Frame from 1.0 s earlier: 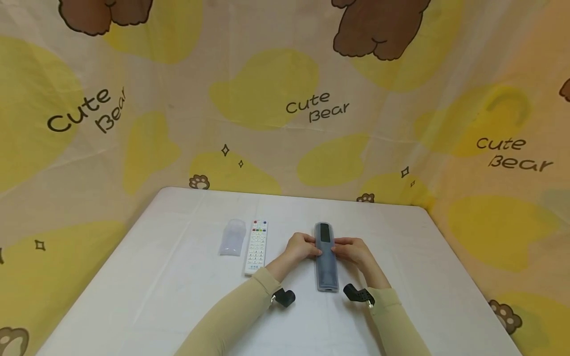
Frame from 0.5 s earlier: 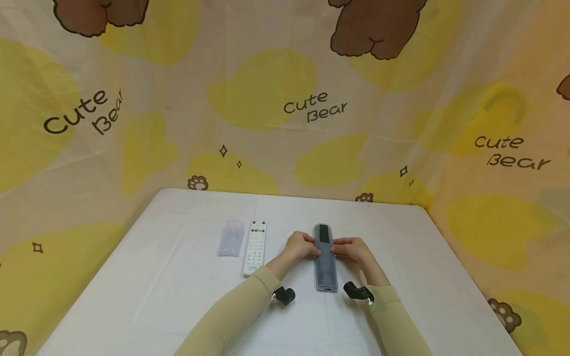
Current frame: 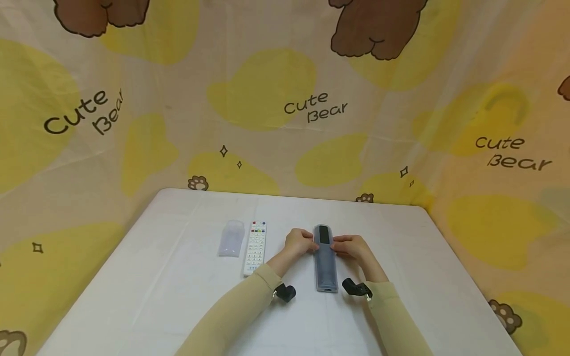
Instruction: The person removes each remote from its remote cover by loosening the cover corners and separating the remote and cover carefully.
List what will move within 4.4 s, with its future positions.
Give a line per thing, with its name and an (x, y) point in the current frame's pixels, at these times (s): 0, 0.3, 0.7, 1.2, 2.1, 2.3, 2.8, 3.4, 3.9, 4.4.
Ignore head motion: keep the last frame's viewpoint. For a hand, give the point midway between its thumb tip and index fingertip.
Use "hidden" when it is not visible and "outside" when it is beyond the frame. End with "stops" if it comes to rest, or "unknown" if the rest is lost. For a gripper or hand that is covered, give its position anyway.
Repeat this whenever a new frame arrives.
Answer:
left hand: (313, 243) (312, 239) (313, 237) (315, 229) (320, 222) stops
right hand: (329, 244) (330, 240) (330, 238) (331, 230) (332, 219) (332, 219) (332, 219) (334, 217) stops

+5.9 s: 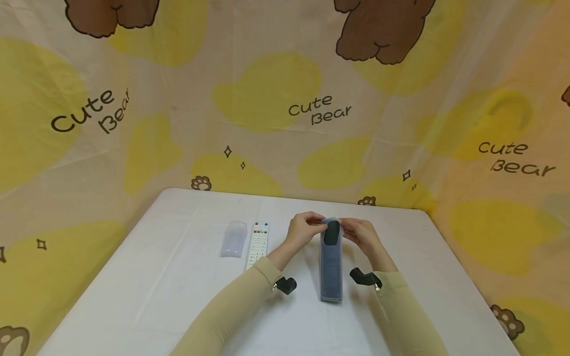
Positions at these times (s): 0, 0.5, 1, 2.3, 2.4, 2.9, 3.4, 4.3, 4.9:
black remote control: (331, 260) (331, 260) (333, 260) (332, 248) (332, 247) (334, 243) (334, 244) stops
translucent silicone remote cover: (331, 261) (331, 261) (333, 261) (332, 250) (332, 249) (333, 245) (333, 247) (334, 250) (334, 252)
left hand: (323, 223) (322, 223) (321, 222) (323, 210) (323, 209) (324, 209) (324, 213) (324, 219) (323, 229)
right hand: (338, 221) (337, 221) (336, 220) (342, 212) (342, 211) (343, 209) (344, 215) (345, 225) (346, 230)

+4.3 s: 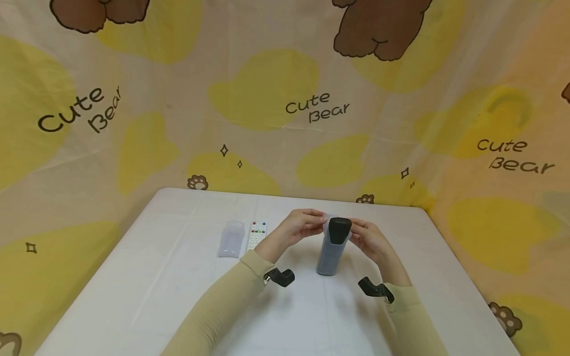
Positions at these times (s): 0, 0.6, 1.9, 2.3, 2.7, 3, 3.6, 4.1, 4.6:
left hand: (322, 218) (322, 228) (319, 237) (319, 239) (319, 241) (318, 241) stops
right hand: (343, 224) (344, 230) (341, 240) (341, 243) (341, 244) (340, 246) stops

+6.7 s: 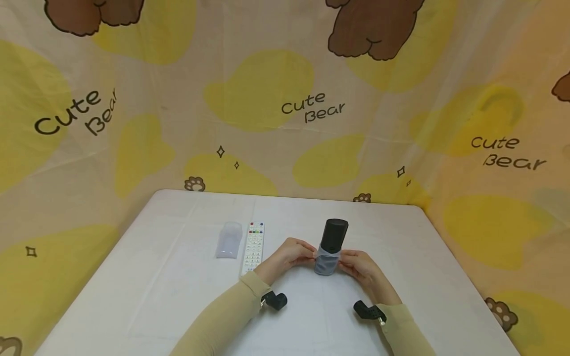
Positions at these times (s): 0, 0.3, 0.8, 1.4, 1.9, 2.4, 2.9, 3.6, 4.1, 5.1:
black remote control: (330, 247) (331, 250) (330, 246) (330, 245) (330, 244) (328, 241) (330, 241) (332, 236) (333, 236) (338, 232)
translucent silicone remote cover: (327, 261) (327, 264) (327, 262) (326, 260) (326, 259) (325, 258) (325, 257) (322, 251) (321, 252) (319, 247)
left hand: (313, 254) (313, 257) (313, 257) (313, 254) (313, 254) (312, 253) (313, 250) (310, 243) (311, 245) (304, 242)
right hand: (333, 257) (334, 260) (334, 258) (334, 250) (341, 222) (333, 220) (335, 219) (343, 216) (346, 216) (359, 217)

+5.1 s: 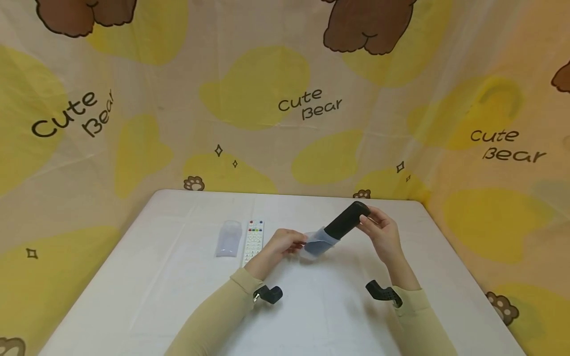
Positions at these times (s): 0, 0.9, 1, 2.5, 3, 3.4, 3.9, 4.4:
translucent silicone remote cover: (318, 244) (319, 242) (319, 242) (316, 237) (313, 232) (311, 229) (310, 226) (310, 220)
left hand: (303, 239) (303, 238) (303, 238) (301, 231) (299, 226) (298, 223) (296, 222) (296, 219)
right hand: (358, 214) (364, 213) (364, 213) (366, 217) (365, 219) (365, 220) (360, 220) (361, 227)

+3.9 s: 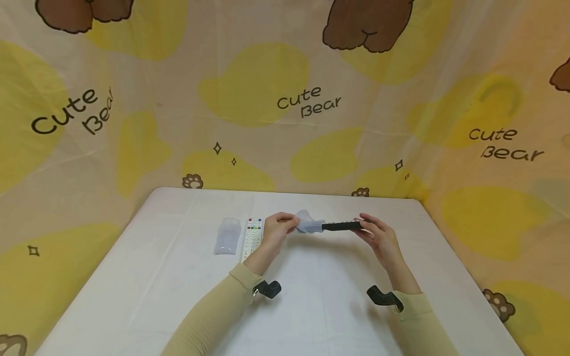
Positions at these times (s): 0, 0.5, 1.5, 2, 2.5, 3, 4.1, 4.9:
black remote control: (333, 226) (333, 223) (332, 223) (334, 225) (331, 227) (329, 231) (332, 239) (331, 240)
translucent silicone remote cover: (308, 223) (309, 218) (304, 214) (304, 212) stops
left hand: (295, 220) (294, 217) (286, 215) (288, 212) (286, 208) (286, 208) (287, 206) (283, 203)
right hand: (358, 218) (360, 225) (360, 228) (359, 233) (355, 240) (347, 243) (342, 252) (342, 254)

